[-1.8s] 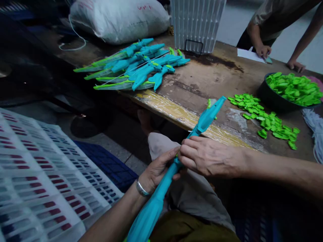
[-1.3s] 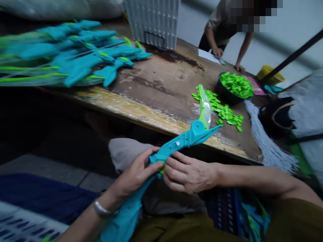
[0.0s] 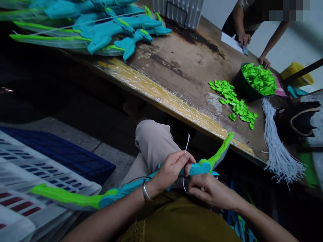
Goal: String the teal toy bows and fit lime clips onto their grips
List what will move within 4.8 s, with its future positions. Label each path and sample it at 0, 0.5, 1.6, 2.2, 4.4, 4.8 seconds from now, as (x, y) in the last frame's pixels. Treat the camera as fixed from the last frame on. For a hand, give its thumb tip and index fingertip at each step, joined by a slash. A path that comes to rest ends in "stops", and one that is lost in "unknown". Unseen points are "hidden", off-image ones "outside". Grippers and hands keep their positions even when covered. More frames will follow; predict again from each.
teal toy bow with lime limbs: (157, 175) (157, 175) (185, 170) (187, 170) (164, 183) (146, 185)
white bowstring: (184, 168) (212, 170) (240, 149) (236, 142) (124, 156) (72, 143)
lime plastic clip: (167, 180) (165, 180) (180, 174) (182, 174) hidden hidden
right hand: (189, 185)/(190, 191) (216, 144)/(213, 133) (243, 139)/(240, 143) (242, 139)/(239, 143) (151, 166)/(150, 142) (58, 141)/(92, 149)

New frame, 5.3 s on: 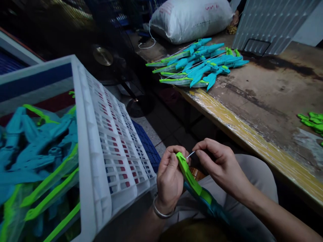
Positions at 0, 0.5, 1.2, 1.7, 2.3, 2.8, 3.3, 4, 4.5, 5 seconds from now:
teal toy bow with lime limbs: (225, 218) (223, 212) (225, 207) (205, 178) (175, 169) (174, 169) (174, 168) (174, 168) (183, 154) (219, 206)
white bowstring: (191, 155) (191, 153) (191, 153) (182, 166) (181, 167) (181, 165) (182, 166) (181, 167) (193, 163) (204, 159)
left hand: (177, 152)/(184, 155) (180, 150)/(186, 155) (179, 150)/(185, 153) (170, 152)/(174, 166) (169, 154)/(173, 168) (170, 153)/(173, 167) (170, 152)/(173, 167) (169, 152)/(173, 167) (179, 146)/(186, 154) (189, 147)/(195, 148)
right hand: (198, 150)/(193, 157) (194, 150)/(192, 157) (191, 149)/(193, 159) (191, 165)/(187, 174) (189, 167)/(183, 172) (189, 167)/(181, 171) (190, 166)/(185, 175) (189, 167)/(185, 176) (190, 168)/(180, 167) (212, 141)/(205, 148)

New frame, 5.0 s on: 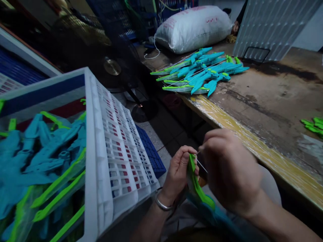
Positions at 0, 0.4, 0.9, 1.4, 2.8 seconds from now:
teal toy bow with lime limbs: (217, 215) (220, 222) (226, 225) (225, 222) (223, 218)
white bowstring: (202, 165) (222, 197) (225, 200) (232, 211) (251, 233)
left hand: (188, 154)/(194, 155) (195, 159)/(195, 162) (198, 163)/(200, 166) (195, 159)/(198, 166) (198, 160)/(198, 167)
right hand: (207, 149)/(200, 156) (208, 147)/(207, 151) (197, 163)/(206, 165) (203, 165)/(202, 169) (200, 166)/(199, 169)

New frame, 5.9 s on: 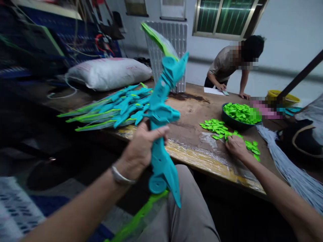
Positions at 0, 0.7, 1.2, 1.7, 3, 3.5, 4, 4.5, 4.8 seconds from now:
teal toy bow with lime limbs: (160, 116) (162, 162) (167, 160) (159, 165) (157, 170) (156, 174) (147, 164) (143, 163) (136, 169)
lime plastic clip: hidden hidden (182, 152) (164, 163) (168, 171) (165, 175) (145, 164) hidden hidden
lime plastic clip: hidden hidden hidden hidden hidden hidden hidden (176, 147) (135, 174)
left hand: (165, 124)/(159, 126) (166, 163)/(165, 167) (172, 160)/(172, 163) (165, 166)/(167, 165) (165, 172)/(165, 169) (162, 178)/(161, 173) (149, 162)/(154, 169) (144, 159)/(155, 162) (142, 168)/(138, 185)
right hand: (225, 141)/(228, 142) (225, 133)/(227, 134) (187, 153)/(183, 149) (168, 166)/(165, 167) (167, 172)/(168, 157) (163, 175)/(165, 166) (204, 139)/(203, 140) (183, 148)/(179, 147) (146, 174)/(143, 173)

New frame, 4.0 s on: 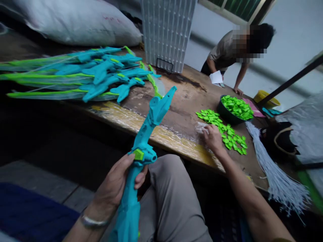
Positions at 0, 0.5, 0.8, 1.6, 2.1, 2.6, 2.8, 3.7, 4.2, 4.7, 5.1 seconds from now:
teal toy bow with lime limbs: (141, 155) (140, 154) (133, 162) (145, 162) (146, 164) (157, 171) (164, 172) (168, 211) (170, 229) (165, 219) (165, 219)
white bowstring: hidden hidden hidden hidden hidden hidden hidden hidden (257, 156) (192, 227) (216, 197)
lime plastic clip: hidden (180, 137) (131, 176) (144, 174) (147, 171) (155, 176) (166, 177) (174, 224) (177, 241) outside (173, 241)
left hand: (144, 153)/(149, 161) (136, 149)/(151, 154) (135, 162)/(130, 184) (147, 159)/(147, 186) (144, 158)/(156, 180) (159, 166)/(159, 173) (168, 169)/(172, 165) unknown
right hand: (203, 131)/(201, 131) (185, 138)/(180, 136) (144, 172)/(141, 172) (155, 165)/(152, 170) (157, 165)/(154, 159) (163, 195)/(156, 186) (177, 203)/(166, 190) (258, 163)/(262, 163) (257, 154)/(253, 154) (203, 230)/(199, 238) (214, 181)/(204, 174)

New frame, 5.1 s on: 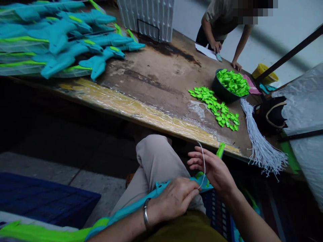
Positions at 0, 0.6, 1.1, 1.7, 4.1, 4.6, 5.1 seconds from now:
teal toy bow with lime limbs: (159, 190) (159, 190) (165, 196) (168, 196) (159, 200) (143, 207) (103, 206)
white bowstring: (204, 168) (226, 174) (226, 182) (223, 179) (54, 214) outside hidden
lime plastic clip: (165, 205) (167, 200) (168, 197) (175, 196) hidden hidden hidden
left hand: (198, 191)/(200, 196) (203, 181)/(207, 181) (230, 150)/(229, 154) (233, 152)/(232, 156) outside unknown
right hand: (202, 155)/(194, 149) (244, 152)/(240, 151) (240, 152)/(235, 153) (236, 150)/(233, 152) outside/(66, 221) outside unknown

